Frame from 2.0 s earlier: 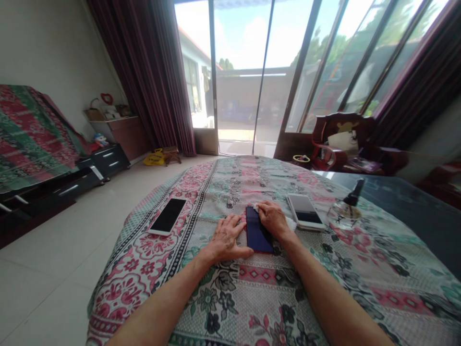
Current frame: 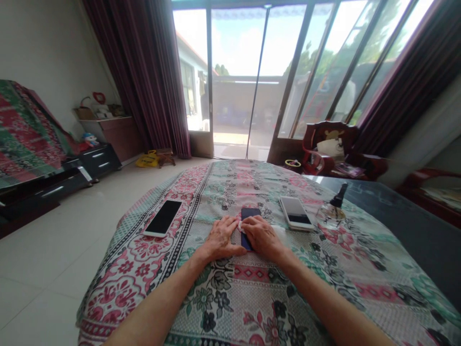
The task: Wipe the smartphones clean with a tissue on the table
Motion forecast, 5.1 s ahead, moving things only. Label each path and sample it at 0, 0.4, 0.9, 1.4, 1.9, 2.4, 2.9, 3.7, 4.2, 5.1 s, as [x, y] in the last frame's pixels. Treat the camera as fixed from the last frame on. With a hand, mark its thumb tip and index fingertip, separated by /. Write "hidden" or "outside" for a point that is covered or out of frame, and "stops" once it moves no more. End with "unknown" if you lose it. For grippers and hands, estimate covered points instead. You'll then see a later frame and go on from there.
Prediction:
white tissue: [278, 232] [281, 232] [275, 224] [281, 238] [285, 245] [293, 244] [290, 232] [289, 231] [280, 222] [295, 235]
left hand: [244, 252]/[242, 223] [245, 252]/[242, 222] [242, 252]/[241, 222] [242, 250]/[242, 223] [241, 250]/[243, 226] [249, 252]/[244, 226] [247, 248]/[244, 225] [237, 243]/[242, 226] [238, 242]/[242, 225] [246, 245]/[244, 219]
right hand: [244, 230]/[240, 232] [247, 230]/[241, 231] [244, 217]/[240, 218] [246, 241]/[240, 241] [249, 250]/[243, 252] [256, 244]/[250, 246] [257, 216]/[252, 217] [256, 218]/[250, 219] [247, 212]/[243, 214] [265, 214]/[263, 217]

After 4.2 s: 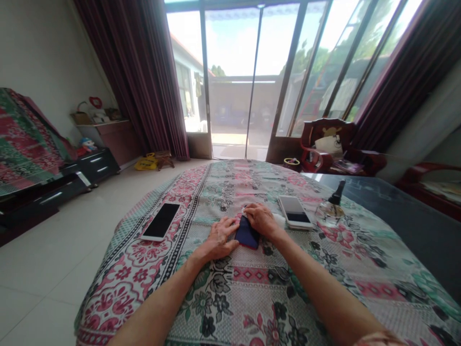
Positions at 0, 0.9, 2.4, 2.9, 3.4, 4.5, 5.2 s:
dark blue smartphone: [248, 230] [249, 225] [242, 232] [241, 233] stops
white tissue: [279, 221] [294, 234] [293, 238] [291, 236] [292, 238] [290, 235] [281, 228]
left hand: [237, 243]/[241, 225] [245, 246]/[243, 220] [229, 247]/[232, 223] [229, 247]/[232, 222] [227, 245]/[231, 223] [230, 246]/[232, 225] [231, 245]/[233, 224]
right hand: [245, 212]/[242, 214] [264, 214]/[261, 217] [258, 227]/[251, 228] [256, 224]/[250, 226] [258, 228]/[251, 228] [257, 223]/[251, 223] [247, 223]/[242, 227]

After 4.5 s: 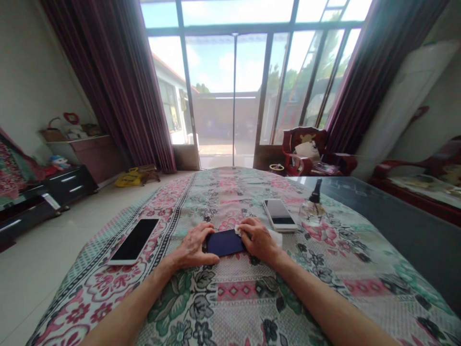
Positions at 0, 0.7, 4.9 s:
white tissue: [275, 238] [265, 233] [257, 239]
right hand: [241, 230]/[235, 231] [231, 231]/[226, 236] [223, 243]/[217, 245]

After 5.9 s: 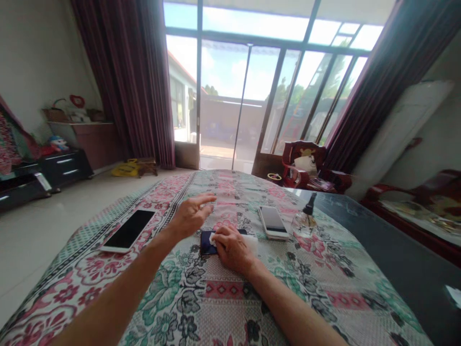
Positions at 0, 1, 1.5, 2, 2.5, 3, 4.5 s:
dark blue smartphone: [220, 241] [220, 242] [225, 244] [223, 248] [229, 252] [232, 249] [223, 245]
white tissue: [249, 243] [246, 237] [251, 254] [241, 242] [241, 250] [245, 260] [268, 249]
left hand: [213, 208]/[214, 202] [204, 234]/[208, 233] [203, 238]/[206, 238] [202, 238]/[205, 238] [201, 243]/[204, 241] [202, 243]/[205, 242] [209, 259]/[214, 231]
right hand: [216, 241]/[211, 244] [211, 232]/[208, 236] [214, 258]/[210, 262] [204, 239]/[202, 245] [203, 250]/[201, 256] [204, 271]/[201, 273] [233, 236]/[228, 240]

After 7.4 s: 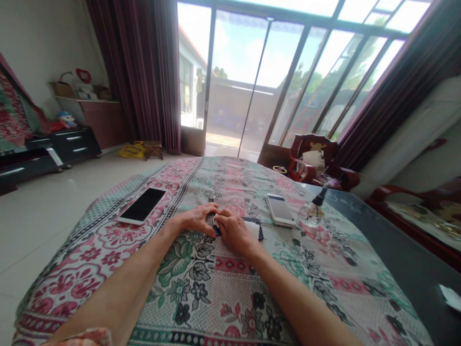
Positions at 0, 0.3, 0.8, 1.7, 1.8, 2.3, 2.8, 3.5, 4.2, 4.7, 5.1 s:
dark blue smartphone: [238, 228] [238, 228] [235, 227] [236, 223] [236, 223] [234, 219] [235, 227] stops
white tissue: [252, 230] [255, 236] [289, 241] [260, 229] [263, 236] [286, 240] [280, 235] [279, 236] [280, 235] [275, 234] [270, 225]
left hand: [214, 237]/[220, 214] [212, 239]/[221, 214] [216, 238]/[222, 214] [218, 237]/[222, 213] [218, 237]/[222, 213] [224, 238]/[218, 219] [227, 251]/[231, 219] [222, 247]/[229, 211] [225, 247]/[232, 209] unknown
right hand: [217, 222]/[213, 227] [218, 227]/[213, 232] [254, 223]/[248, 223] [224, 227]/[219, 231] [230, 237]/[224, 241] [252, 218]/[247, 218] [245, 220]/[240, 218] [247, 222]/[239, 219] [246, 220]/[239, 218] [241, 224]/[235, 227] [237, 212]/[235, 217]

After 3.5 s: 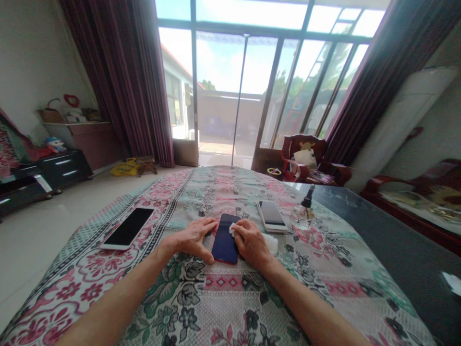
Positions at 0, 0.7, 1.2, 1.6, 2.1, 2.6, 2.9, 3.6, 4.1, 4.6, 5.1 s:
white tissue: [270, 244] [271, 243] [265, 243] [261, 233] [263, 246] [256, 225] [258, 239] [259, 228] [260, 250] [266, 232] [258, 236]
right hand: [236, 233]/[229, 230] [236, 231]/[229, 230] [231, 236]/[225, 240] [227, 224]/[225, 228] [227, 242]/[222, 246] [226, 215]/[225, 221] [222, 233]/[221, 239] [227, 220]/[226, 226] [223, 250]/[220, 256] [233, 217]/[231, 222] [222, 234]/[220, 238]

